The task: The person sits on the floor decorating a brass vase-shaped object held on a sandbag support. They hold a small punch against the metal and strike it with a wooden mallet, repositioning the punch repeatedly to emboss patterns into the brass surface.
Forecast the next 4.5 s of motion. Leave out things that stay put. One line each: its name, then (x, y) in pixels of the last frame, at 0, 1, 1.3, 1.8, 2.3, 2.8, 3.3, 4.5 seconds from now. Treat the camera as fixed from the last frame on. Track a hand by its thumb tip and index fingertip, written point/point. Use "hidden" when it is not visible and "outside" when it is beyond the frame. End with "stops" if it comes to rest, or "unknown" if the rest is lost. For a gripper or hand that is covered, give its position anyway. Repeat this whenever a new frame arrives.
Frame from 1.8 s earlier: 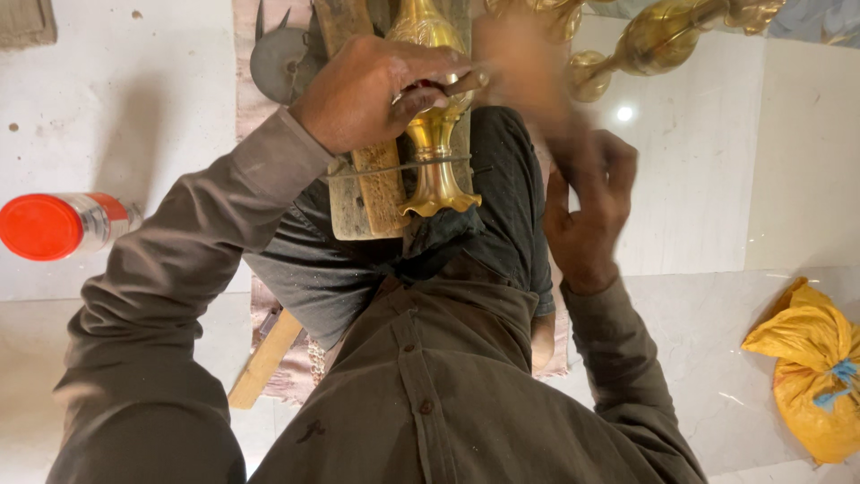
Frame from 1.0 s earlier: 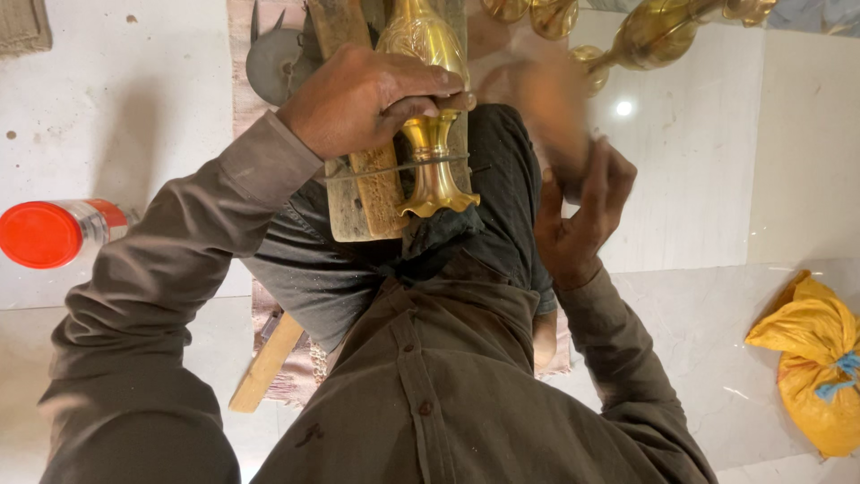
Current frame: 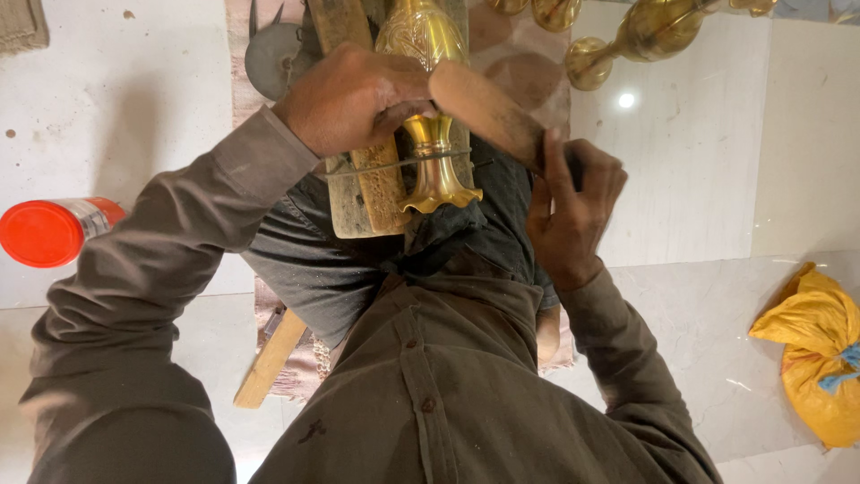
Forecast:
wooden mallet: (511, 124) (563, 174) (520, 165) (521, 134) (510, 115) (453, 214) (434, 220) (545, 4)
small metal punch: (427, 108) (441, 123) (437, 131) (406, 108) (373, 83) (390, 143) (375, 140) (418, 65)
left hand: (430, 114)/(452, 100) (394, 123)/(451, 109) (397, 119)/(458, 119) (378, 46)/(378, 43) (371, 64)/(356, 40) (406, 152)/(378, 126) (396, 144)/(363, 121) (427, 83)/(432, 33)
right hand: (542, 175)/(556, 141) (543, 179)/(576, 155) (544, 190)/(575, 175) (534, 192)/(556, 144) (513, 180)/(528, 130) (456, 208)/(463, 192) (457, 216)/(463, 193) (608, 61)/outside

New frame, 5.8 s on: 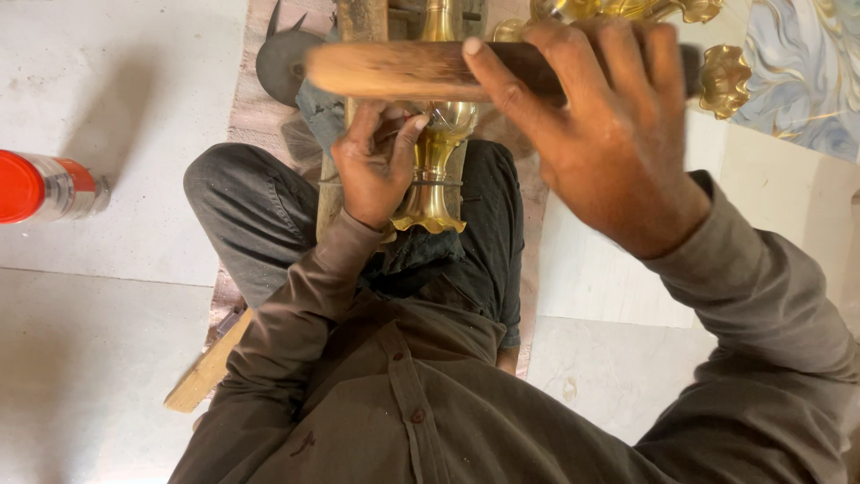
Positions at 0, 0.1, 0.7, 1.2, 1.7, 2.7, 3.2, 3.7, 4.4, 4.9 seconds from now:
wooden mallet: (490, 71) (467, 80) (501, 63) (464, 41) (497, 71) (526, 80) (586, 145) (545, 204) (563, 185) (533, 151)
small metal punch: (400, 113) (398, 117) (398, 110) (396, 111) (401, 106) (426, 93) (470, 121) (471, 141) (471, 137) (456, 84)
left hand: (418, 118)/(406, 101) (416, 122)/(401, 99) (416, 122)/(392, 95) (415, 121)/(392, 94) (422, 113)/(409, 93) (438, 113)/(449, 68) (446, 124)/(480, 103) (448, 141)/(491, 130) (437, 132)/(491, 125) (440, 99)/(467, 52)
right hand: (535, 88)/(479, 51) (515, 103)/(478, 60) (548, 86)/(514, 50) (555, 79)/(498, 45) (562, 91)/(510, 55) (596, 123)/(574, 71) (557, 191)/(601, 157) (515, 222)/(554, 200) (528, 219)/(555, 194) (538, 207)/(555, 158)

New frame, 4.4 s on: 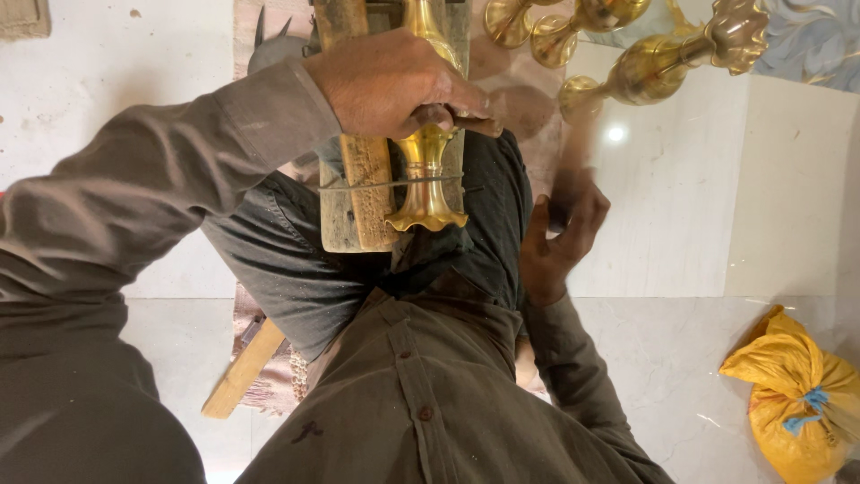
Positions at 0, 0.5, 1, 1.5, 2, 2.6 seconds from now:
wooden mallet: (572, 161) (538, 129) (542, 63) (519, 27) (510, 40) (533, 57)
small metal punch: (470, 122) (449, 69) (431, 63) (426, 73) (416, 74) (424, 76)
left hand: (436, 121)/(491, 108) (434, 86)/(457, 34) (430, 92)/(433, 34) (429, 95)/(422, 40) (425, 91)/(412, 42) (426, 98)/(420, 42)
right hand: (539, 200)/(565, 171) (548, 187)/(561, 134) (586, 95)/(575, 54) (617, 63)/(552, 3) (599, 81)/(555, 26) (592, 70)/(558, 38)

